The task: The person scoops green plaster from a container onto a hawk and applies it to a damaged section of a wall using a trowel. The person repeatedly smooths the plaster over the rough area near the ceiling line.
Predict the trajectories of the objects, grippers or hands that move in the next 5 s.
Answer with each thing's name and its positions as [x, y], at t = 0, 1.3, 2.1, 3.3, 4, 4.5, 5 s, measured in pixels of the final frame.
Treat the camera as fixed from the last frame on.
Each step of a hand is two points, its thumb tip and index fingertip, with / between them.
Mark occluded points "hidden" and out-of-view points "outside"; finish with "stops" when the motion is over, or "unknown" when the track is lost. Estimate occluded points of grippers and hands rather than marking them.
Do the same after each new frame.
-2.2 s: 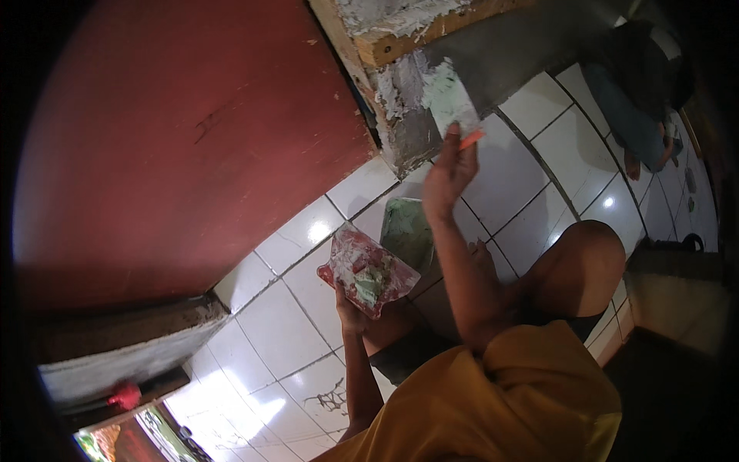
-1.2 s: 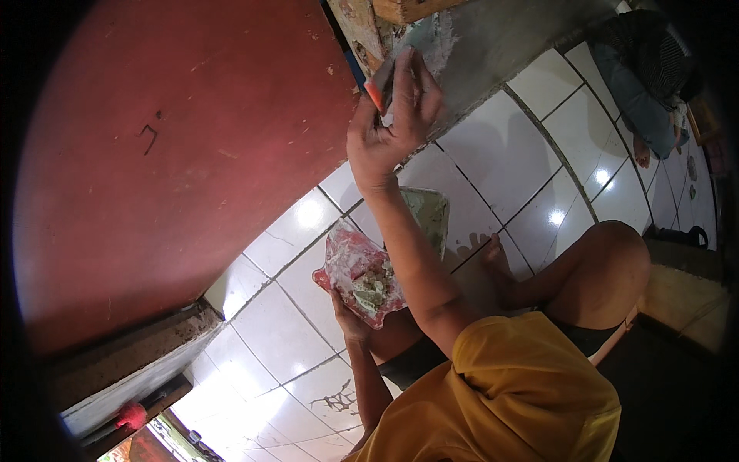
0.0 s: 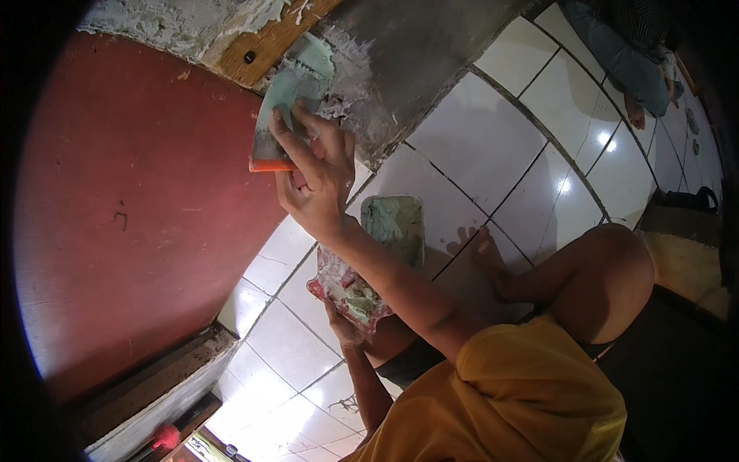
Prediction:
metal scraper with orange grip: [281, 119] [315, 94] [255, 167] [294, 109] [285, 172] [333, 120] [330, 82]
right hand: [281, 156]/[275, 113] [316, 109]/[316, 71] [270, 194]/[249, 169] [313, 128]/[294, 108] [334, 179]/[322, 168] [373, 121]/[360, 113] [363, 84]/[366, 59]

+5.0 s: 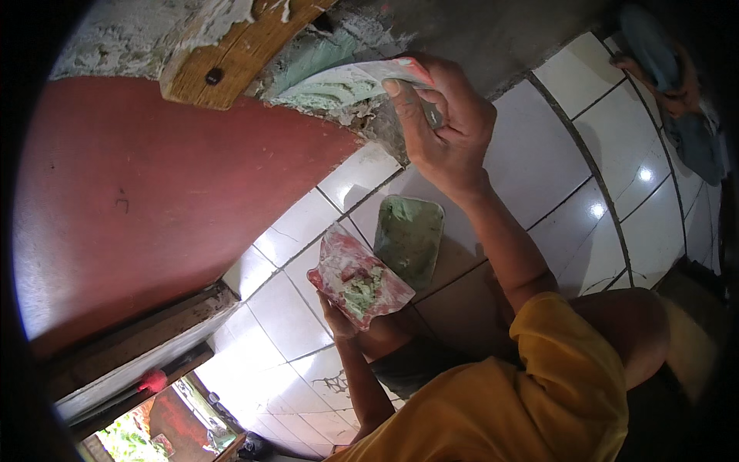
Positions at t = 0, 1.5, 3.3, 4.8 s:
metal scraper with orange grip: [350, 82] [432, 22] [355, 277] [349, 277]
red plastic plaster hawk: [358, 278] [357, 278] [357, 317] [326, 305]
left hand: [318, 291]/[339, 271] [317, 293]/[336, 272] [311, 315]/[334, 299] [324, 331]/[338, 316]
right hand: [391, 89]/[400, 58] [457, 20]/outside [351, 267]/[325, 251] [352, 269]/[347, 245]

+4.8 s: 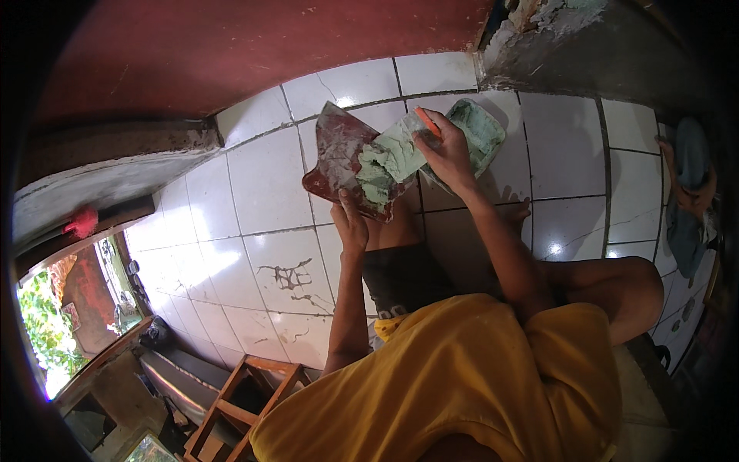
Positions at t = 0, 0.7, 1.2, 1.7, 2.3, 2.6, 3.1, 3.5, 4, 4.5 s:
metal scraper with orange grip: [403, 144] [389, 152] [449, 105] [601, 61] [559, 4] outside outside [572, 39] outside outside
red plastic plaster hawk: [356, 165] [352, 164] [365, 151] [382, 146] stops
left hand: [342, 192]/[357, 186] [358, 188]/[370, 191] [338, 170]/[356, 150] [343, 155]/[362, 139] [340, 156]/[359, 141] [340, 156]/[358, 140] [344, 154]/[366, 138] stops
right hand: [415, 136]/[419, 113] [402, 141]/[409, 118] [482, 103]/[470, 77] [598, 82]/[599, 77] [539, 16]/[559, 0] outside outside [551, 58]/[573, 45] outside outside

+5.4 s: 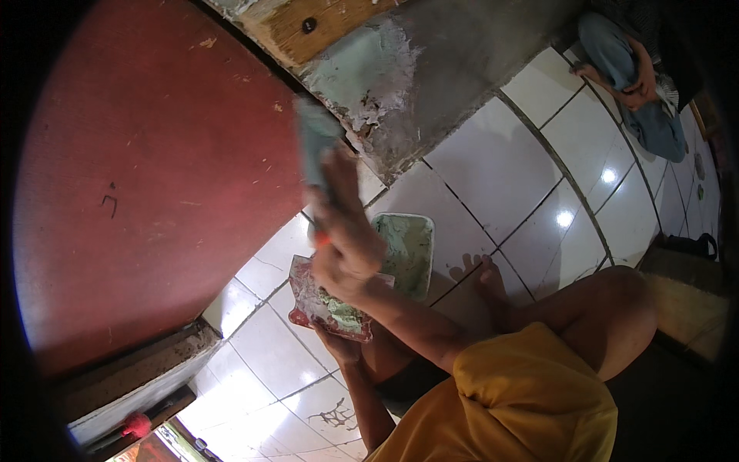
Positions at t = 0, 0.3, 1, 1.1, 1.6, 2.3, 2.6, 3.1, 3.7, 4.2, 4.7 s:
metal scraper with orange grip: [319, 167] [405, 83] [303, 114] [296, 141] [446, 97] [354, 245] [319, 300] [320, 301] [272, 305] [325, 266] [317, 310]
red plastic plaster hawk: [334, 303] [340, 297] [336, 297] [332, 300] [337, 299] [338, 293] [336, 315] [323, 325] [327, 340] [308, 351] [334, 358]
left hand: [314, 322]/[324, 297] [313, 322]/[321, 298] [312, 322]/[324, 295] [313, 322]/[325, 296] [310, 326]/[319, 297] [299, 319]/[310, 294] [303, 350]/[309, 325] [301, 365]/[299, 338] [301, 378]/[304, 352] [280, 377]/[282, 351] [301, 375]/[306, 348]
right hand: [326, 212]/[317, 176] [397, 118]/[416, 72] [291, 154]/[273, 125] [289, 185]/[266, 164] [474, 105]/[479, 77] [376, 236]/[378, 216] [364, 304]/[335, 300] [350, 308]/[338, 306] [306, 308]/[292, 308] [332, 265]/[320, 259] [313, 294]/[306, 291]

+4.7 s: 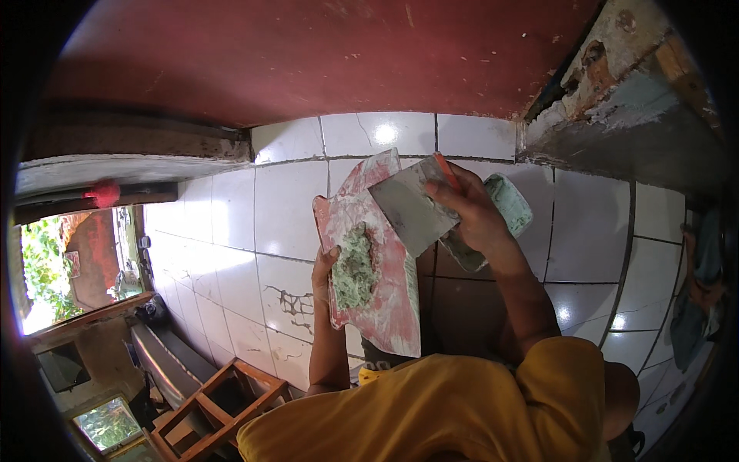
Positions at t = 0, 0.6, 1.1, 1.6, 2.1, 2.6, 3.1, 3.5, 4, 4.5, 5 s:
metal scraper with orange grip: [417, 203] [428, 213] [541, 221] [616, 130] [648, 103] [675, 114] [629, 118] [576, 176] [549, 187] [515, 227] [512, 215]
red plastic plaster hawk: [369, 256] [349, 258] [366, 233] [370, 242] [401, 239] [405, 238] [416, 236] [455, 236] [464, 236] [444, 225] [454, 277]
left hand: [327, 250]/[348, 227] [313, 254]/[326, 233] [330, 236]/[345, 219] [341, 245]/[348, 222] [372, 244]/[377, 215] [374, 242]/[387, 218] [380, 236]/[396, 218] [429, 213]/[430, 200] [459, 198]/[462, 195] [436, 197]/[447, 192] [454, 232]/[459, 237]
right hand: [432, 187]/[417, 179] [439, 195]/[430, 179] [563, 221]/[558, 194] [624, 149]/[631, 148] [656, 126]/[668, 120] [678, 131]/[689, 124] [636, 137]/[646, 130] [589, 182]/[600, 152] [556, 185]/[556, 149] [525, 222]/[516, 185] [523, 211]/[514, 175]

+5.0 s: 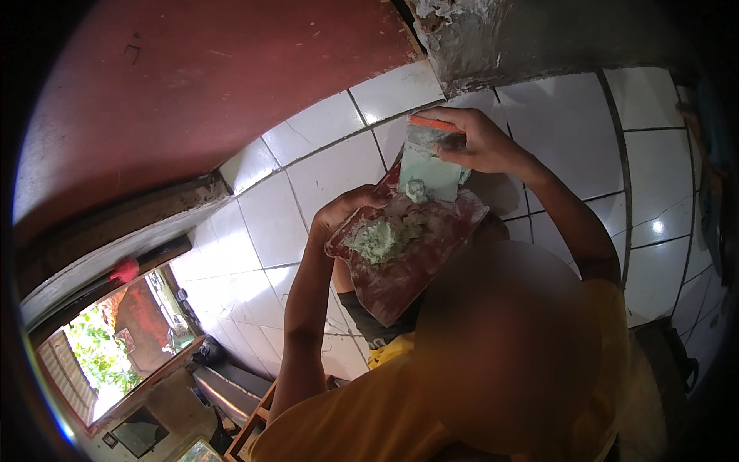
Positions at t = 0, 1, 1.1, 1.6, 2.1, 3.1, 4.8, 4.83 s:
metal scraper with orange grip: [432, 159] [447, 162] [472, 131] [511, 58] [471, 41] [409, 23] [420, 9] [418, 9]
red plastic plaster hawk: [403, 240] [378, 180] [382, 176] [352, 169] [349, 198] [354, 198] stops
left hand: [383, 197]/[400, 199] [337, 176]/[360, 167] [338, 176]/[361, 164] [315, 183]/[333, 166] [319, 216]/[338, 199] [323, 212]/[343, 198] stops
right hand: [443, 150]/[418, 117] [461, 154]/[449, 123] [496, 129]/[482, 96] [519, 87]/[519, 69] [460, 62]/[478, 29] [379, 46]/[413, 5] [386, 23]/outside [384, 24]/outside

